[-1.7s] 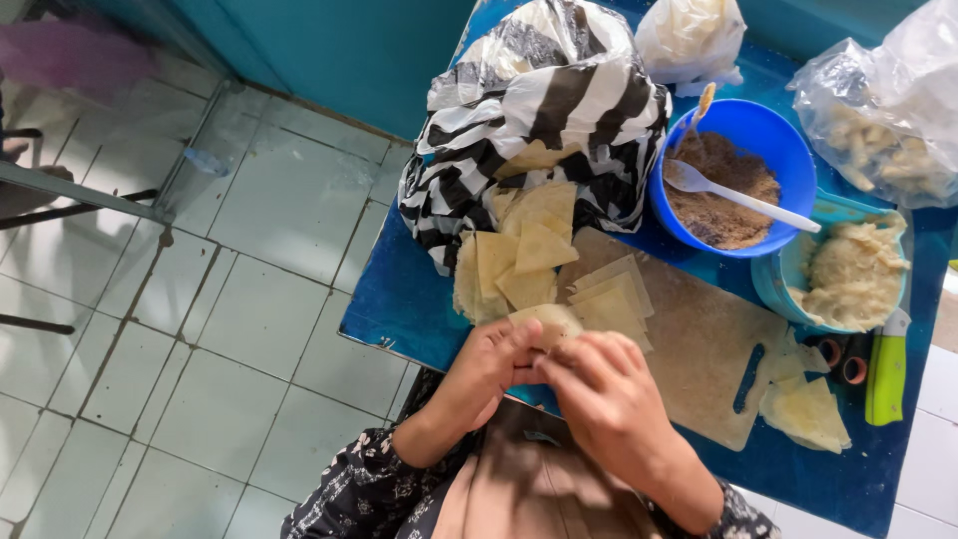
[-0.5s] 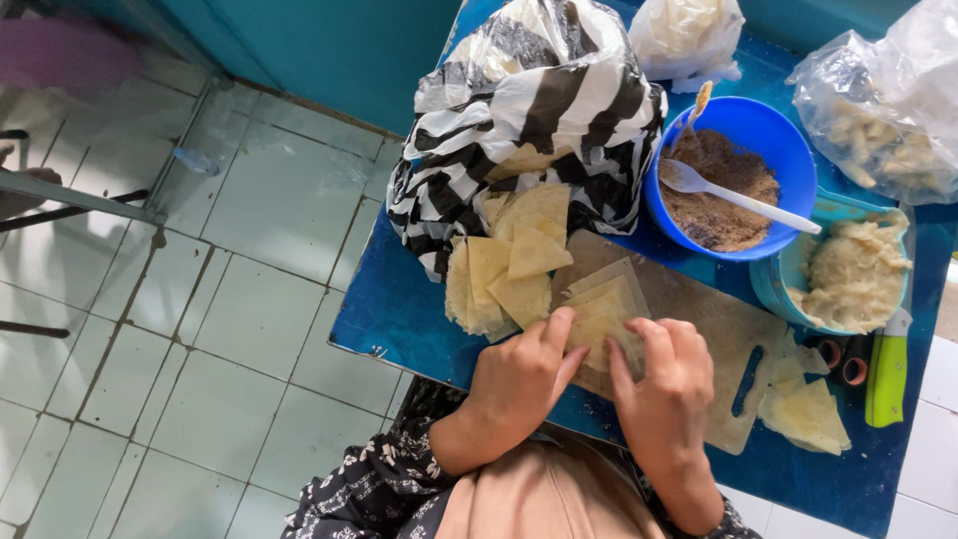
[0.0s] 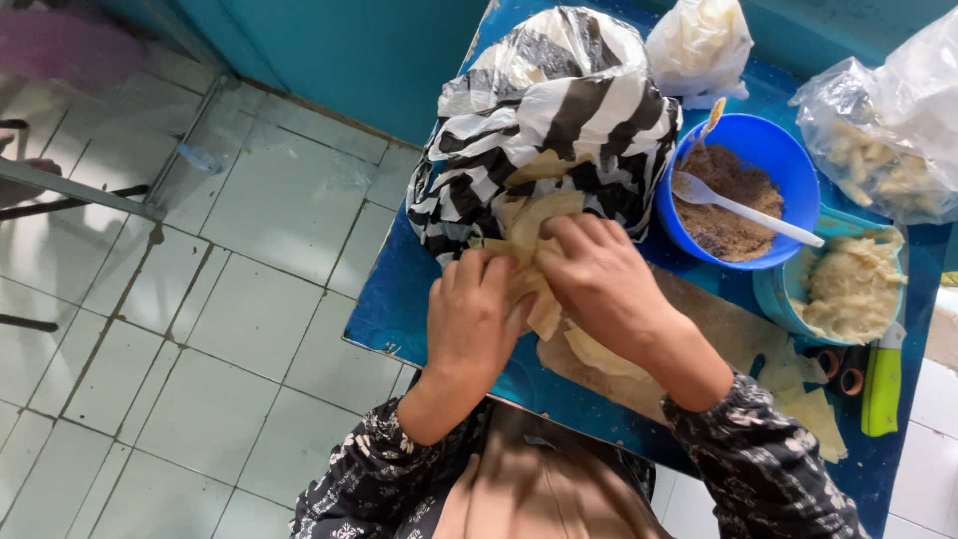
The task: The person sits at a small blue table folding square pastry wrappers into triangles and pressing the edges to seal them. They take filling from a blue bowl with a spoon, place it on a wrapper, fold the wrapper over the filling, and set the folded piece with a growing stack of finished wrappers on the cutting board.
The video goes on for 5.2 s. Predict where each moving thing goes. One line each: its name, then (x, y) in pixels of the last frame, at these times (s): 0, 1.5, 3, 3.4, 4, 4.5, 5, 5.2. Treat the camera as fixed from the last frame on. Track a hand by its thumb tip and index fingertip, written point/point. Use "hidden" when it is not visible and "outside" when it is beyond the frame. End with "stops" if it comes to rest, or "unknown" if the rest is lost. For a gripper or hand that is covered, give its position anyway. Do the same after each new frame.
thin yellow pastry wrapper: (531, 273) (580, 344) (608, 353) stops
left hand: (538, 297)/(519, 264) (559, 343)/(555, 321) (574, 360)/(582, 340) (593, 347)/(595, 326) (597, 347)/(599, 319) (590, 338)/(612, 306) (588, 338)/(609, 293) (591, 334)/(614, 293)
right hand: (560, 283)/(551, 269) (595, 352)/(620, 329) (777, 374)/(801, 353) (659, 386)/(613, 336) (661, 372)/(615, 337) (687, 327)/(654, 285) (673, 338)/(630, 282) (678, 329)/(648, 278)

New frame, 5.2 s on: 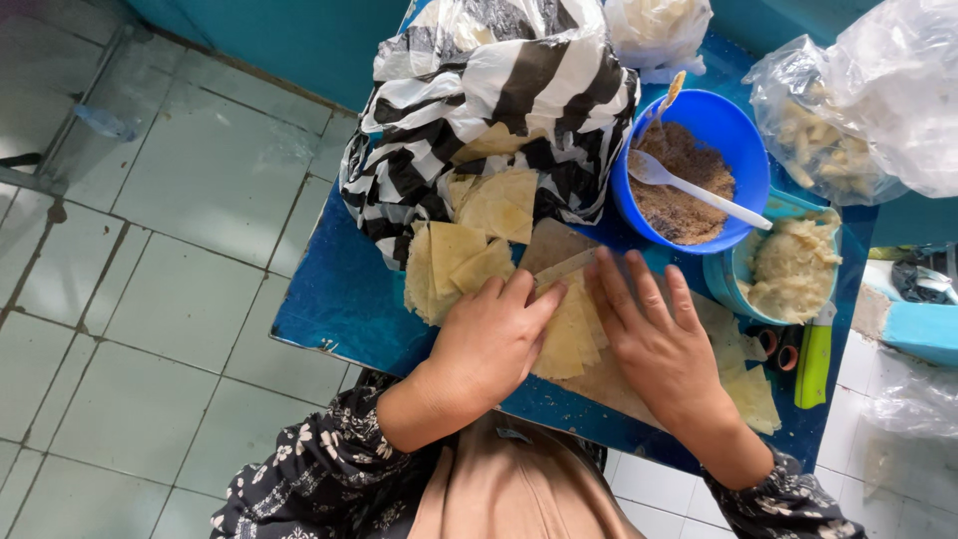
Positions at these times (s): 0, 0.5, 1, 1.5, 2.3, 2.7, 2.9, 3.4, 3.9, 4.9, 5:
white plastic spoon: (693, 190) (693, 190) (693, 190) (693, 190) (693, 190) (693, 190) (693, 190) (693, 190) (708, 177) (677, 183) (684, 185)
thin yellow pastry wrapper: (563, 349) (563, 349) (563, 349) (563, 349) (563, 349) (565, 338) (561, 337) (645, 375) (659, 385) stops
left hand: (542, 327)/(565, 285) (537, 333)/(569, 279) (532, 335)/(563, 278) (537, 332)/(568, 277) (518, 295)/(546, 236) (534, 252)/(536, 232) (538, 244)/(525, 230) (527, 254)/(512, 245) (574, 333)/(564, 317) (593, 369)/(591, 355) (588, 373)/(592, 353)
right hand: (627, 319)/(599, 268) (615, 317)/(589, 266) (615, 312)/(592, 253) (630, 308)/(608, 258) (733, 300)/(749, 247) (586, 332)/(579, 302) (576, 325)/(569, 298) (659, 388)/(655, 353) (722, 207)/(743, 187) (706, 175)/(682, 176) (718, 180)/(693, 179)

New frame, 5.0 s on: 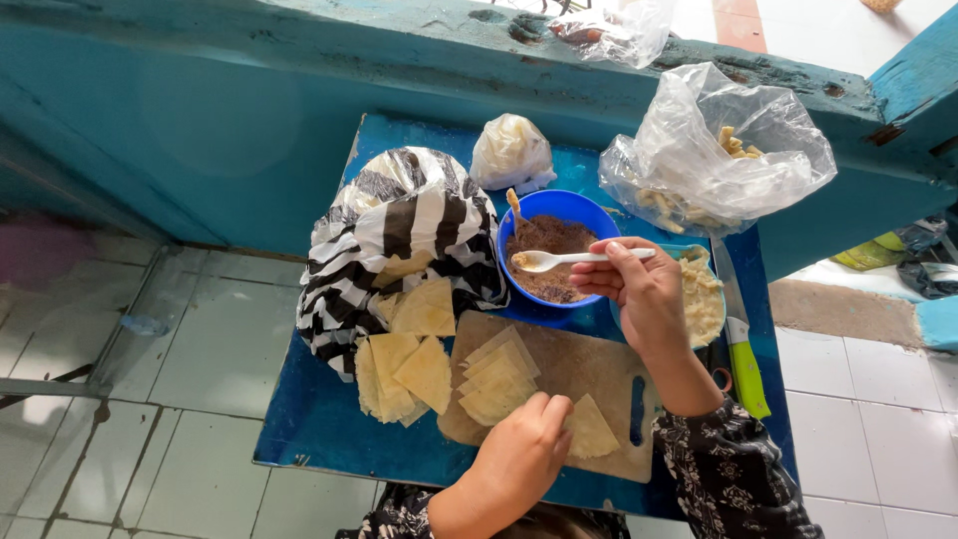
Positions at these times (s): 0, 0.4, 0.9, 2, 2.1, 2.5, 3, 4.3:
white plastic spoon: (578, 258) (647, 371) (609, 462) (574, 268) stops
thin yellow pastry wrapper: (590, 430) (590, 430) (590, 430) (585, 430) (585, 431) (578, 428) (578, 423) (574, 418)
left hand: (566, 440)/(562, 419) (554, 433)/(555, 413) (556, 438)/(556, 400) (571, 452)/(567, 442) (570, 455)/(568, 447) (569, 453)/(559, 440) (561, 458)/(573, 441) (553, 450)/(549, 440)
right hand: (615, 245)/(596, 249) (703, 363)/(679, 363) (641, 511)/(637, 493) (614, 444)/(628, 442) (608, 462)/(620, 455) (603, 456)/(597, 438) (595, 456)/(596, 444) (578, 449)/(584, 436)

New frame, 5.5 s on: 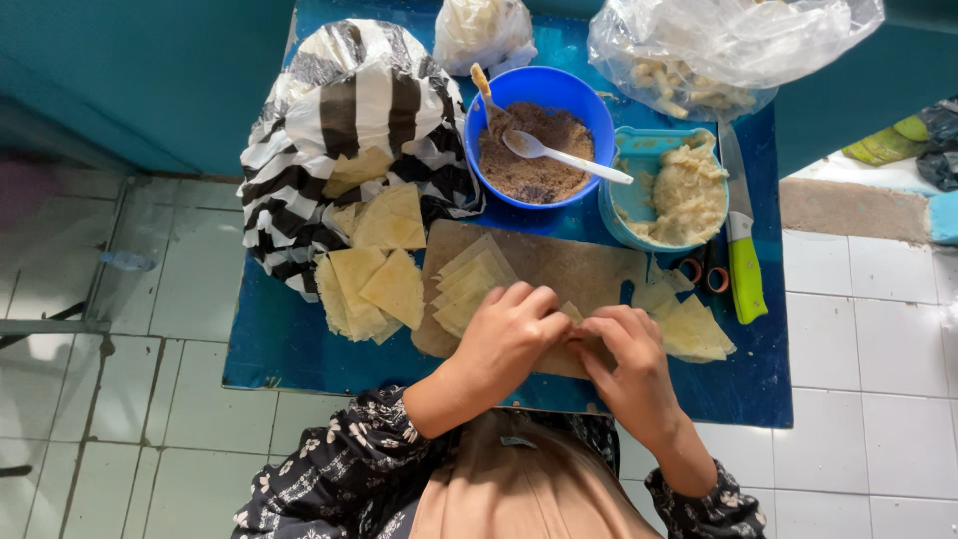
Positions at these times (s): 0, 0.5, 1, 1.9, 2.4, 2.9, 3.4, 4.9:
white plastic spoon: (563, 157) (563, 157) (563, 157) (563, 157) (563, 157) (563, 157) (563, 157) (623, 213)
thin yellow pastry wrapper: (572, 322) (577, 312) (571, 300) hidden hidden hidden hidden hidden
thin yellow pastry wrapper: (461, 311) (461, 311) (461, 311) (461, 311) (502, 316) (531, 318) (562, 329) (562, 329)
left hand: (555, 339)/(559, 331) (548, 343)/(563, 301) (556, 312)/(560, 285) (473, 290)/(466, 285) (477, 287)/(467, 285) (472, 302)/(466, 285) (536, 331)/(530, 329) (532, 340)/(534, 309)
right hand: (584, 349)/(583, 325) (592, 339)/(586, 302) (583, 321)/(579, 291) (684, 145)/(687, 149) (579, 368)/(558, 338) (592, 367)/(572, 337) (660, 257)/(665, 236) (690, 212)/(664, 211)

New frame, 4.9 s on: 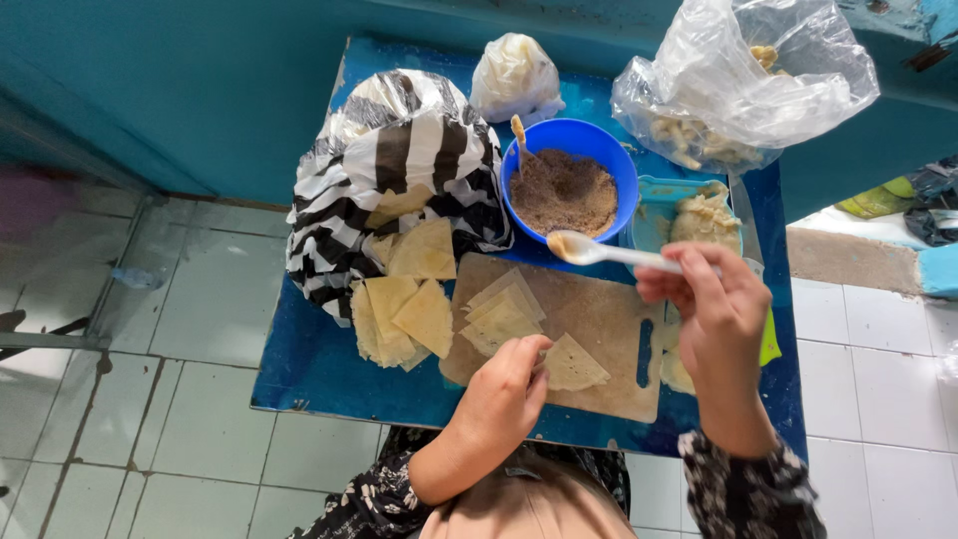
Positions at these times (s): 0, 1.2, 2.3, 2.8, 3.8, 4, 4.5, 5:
white plastic spoon: (636, 258) (649, 377) (575, 202) stops
left hand: (544, 375)/(546, 344) (553, 374)/(553, 338) (568, 391)/(565, 384) (566, 393)/(562, 373) (549, 410)/(561, 382) (546, 403)/(554, 383) (560, 377)/(547, 366) (543, 384)/(545, 376)
right hand: (697, 259)/(672, 256) (705, 390)/(689, 380) (609, 388)/(616, 380) (596, 391)/(596, 373) (594, 394)/(594, 381) (588, 392)/(591, 381) (580, 384)/(582, 372) (582, 390)/(586, 370)

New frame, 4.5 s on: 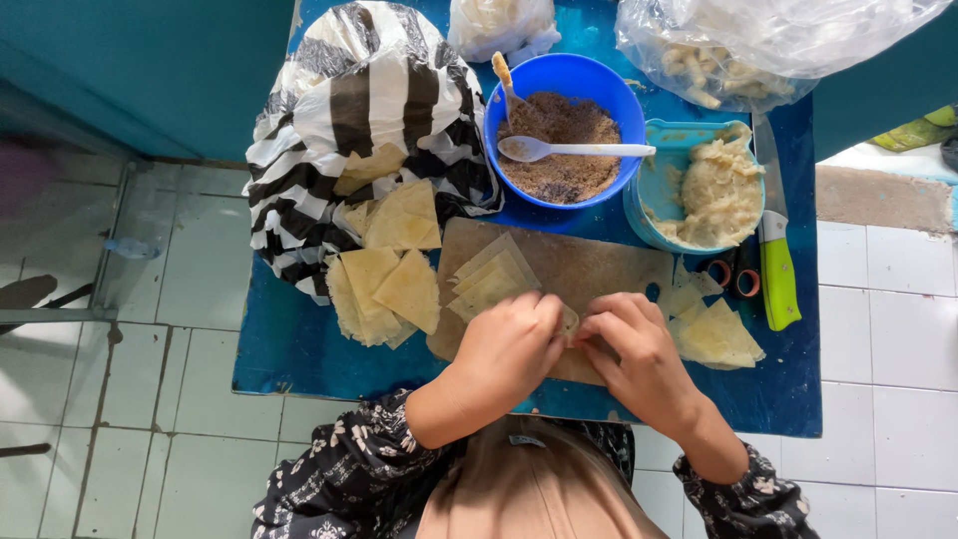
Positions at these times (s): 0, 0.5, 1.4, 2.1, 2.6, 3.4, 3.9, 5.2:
thin yellow pastry wrapper: (570, 325) (571, 328) (572, 316) (580, 344) (578, 341) (568, 324) outside outside
left hand: (561, 339)/(548, 328) (544, 347)/(546, 338) (553, 339)/(557, 330) (556, 365)/(565, 348) (555, 358)/(564, 341) (469, 296)/(461, 273) (483, 270)/(474, 268) (545, 323)/(548, 308)
right hand: (583, 345)/(585, 333) (585, 352)/(588, 331) (582, 341)/(579, 320) (592, 362)/(598, 345) (594, 352)/(590, 336) (580, 326)/(582, 316) outside (632, 133)/(657, 102)

